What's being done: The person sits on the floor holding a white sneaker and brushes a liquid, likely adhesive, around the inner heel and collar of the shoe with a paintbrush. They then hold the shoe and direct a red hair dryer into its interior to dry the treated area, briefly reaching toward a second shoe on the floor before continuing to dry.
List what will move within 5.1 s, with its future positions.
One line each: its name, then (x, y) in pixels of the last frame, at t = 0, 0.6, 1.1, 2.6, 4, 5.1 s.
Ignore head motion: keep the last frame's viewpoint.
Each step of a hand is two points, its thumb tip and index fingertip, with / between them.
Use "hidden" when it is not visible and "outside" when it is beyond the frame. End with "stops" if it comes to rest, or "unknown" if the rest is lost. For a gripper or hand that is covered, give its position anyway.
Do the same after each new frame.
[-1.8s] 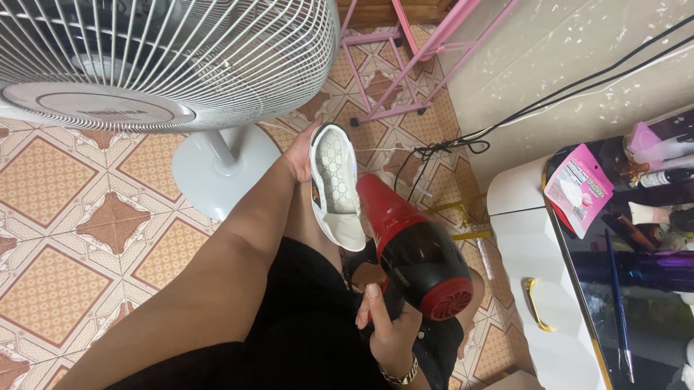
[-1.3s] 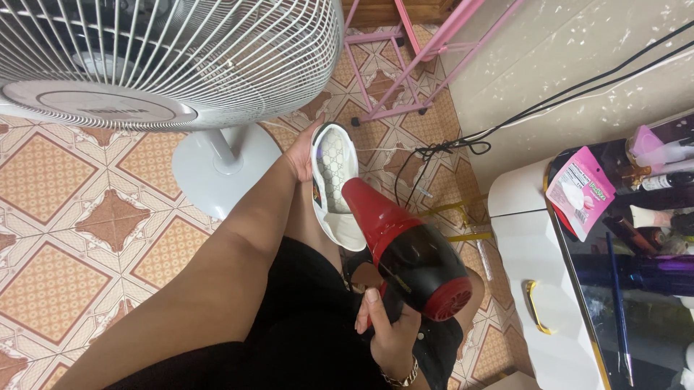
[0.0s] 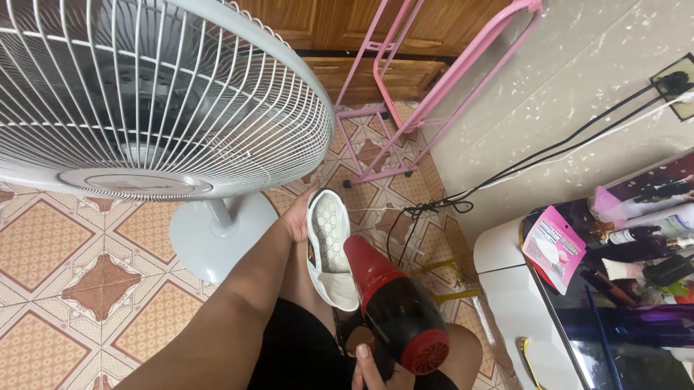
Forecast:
red and black hair dryer: (395, 305) (392, 308) (393, 300) (393, 308) (396, 315) (404, 318)
right hand: (362, 343)/(379, 323) (359, 341)/(366, 337) (360, 338)/(355, 357) (360, 343)/(355, 359) (361, 349)/(355, 355) (370, 350)/(361, 357)

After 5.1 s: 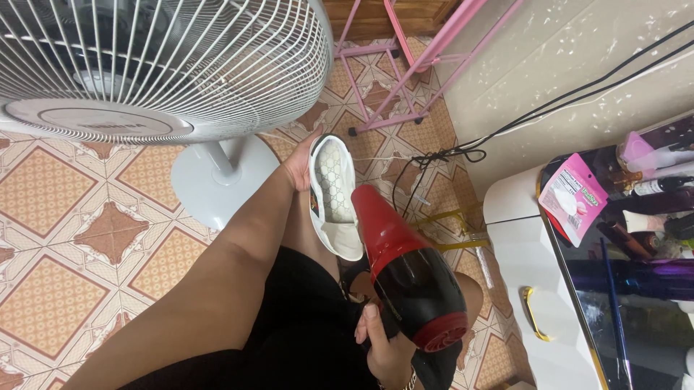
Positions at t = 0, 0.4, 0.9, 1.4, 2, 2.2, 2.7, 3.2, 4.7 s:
red and black hair dryer: (410, 273) (405, 278) (392, 260) (403, 277) (404, 266) (409, 273) (405, 279) (406, 273) (410, 260)
right hand: (372, 302)/(363, 309) (368, 308)/(360, 315) (363, 298)/(360, 310) (370, 308)/(361, 313) (369, 301)/(363, 313) (372, 304)/(363, 323) (367, 308)/(358, 319) (370, 304)/(361, 321) (371, 293)/(364, 304)

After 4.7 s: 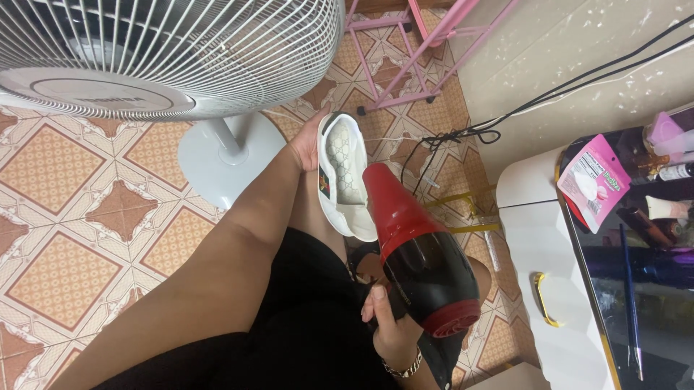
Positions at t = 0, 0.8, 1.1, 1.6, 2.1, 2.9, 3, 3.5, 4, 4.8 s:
red and black hair dryer: (421, 252) (426, 246) (426, 239) (424, 248) (413, 251) (394, 250) (394, 250) (410, 253) (423, 252) (474, 237)
right hand: (379, 285)/(371, 295) (384, 278)/(381, 279) (386, 275)/(379, 287) (385, 284)/(378, 289) (374, 284)/(369, 294) (364, 289)/(359, 309) (365, 288)/(362, 305) (371, 287)/(363, 303) (377, 284)/(372, 286) (424, 267)/(424, 268)

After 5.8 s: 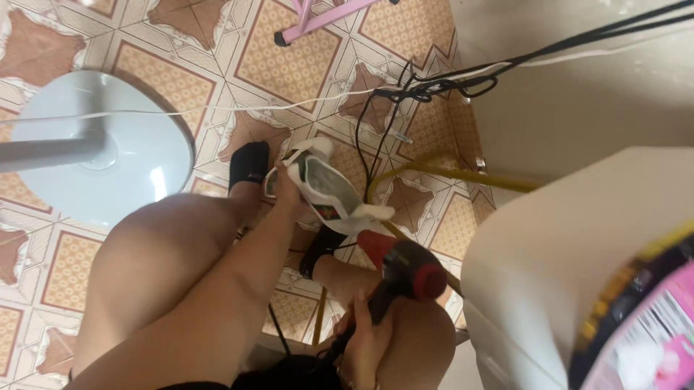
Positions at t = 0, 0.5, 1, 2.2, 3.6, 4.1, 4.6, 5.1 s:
red and black hair dryer: (403, 269) (401, 289) hidden outside outside outside outside outside
white sneaker with dark green heel: (331, 195) (360, 220) stops
white sneaker with red heel: (295, 163) (295, 163) (310, 192) outside outside outside stops
left hand: (278, 162)/(297, 167) (290, 196)/(287, 201) (284, 201)/(268, 194) outside (20, 371)/(170, 331) (20, 378)/(173, 343) (31, 372)/(177, 344) (22, 381)/(176, 337)
right hand: (360, 285)/(353, 299) (366, 323)/(361, 332) unknown

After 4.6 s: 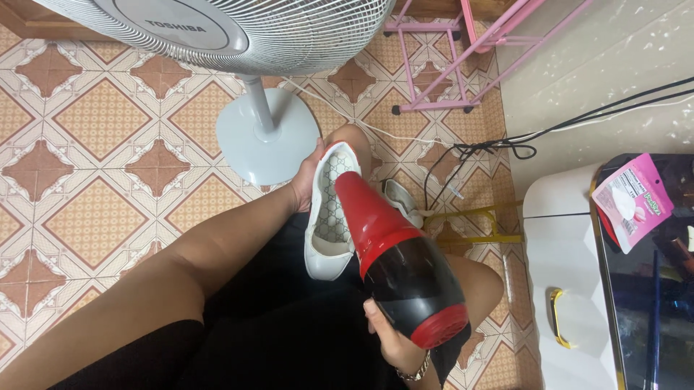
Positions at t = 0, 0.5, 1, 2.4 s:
red and black hair dryer: (403, 263) (396, 257) (418, 246) (430, 243)
right hand: (368, 301)/(369, 314) (366, 298)/(367, 310) (380, 287)/(378, 294) (394, 285)/(395, 281)

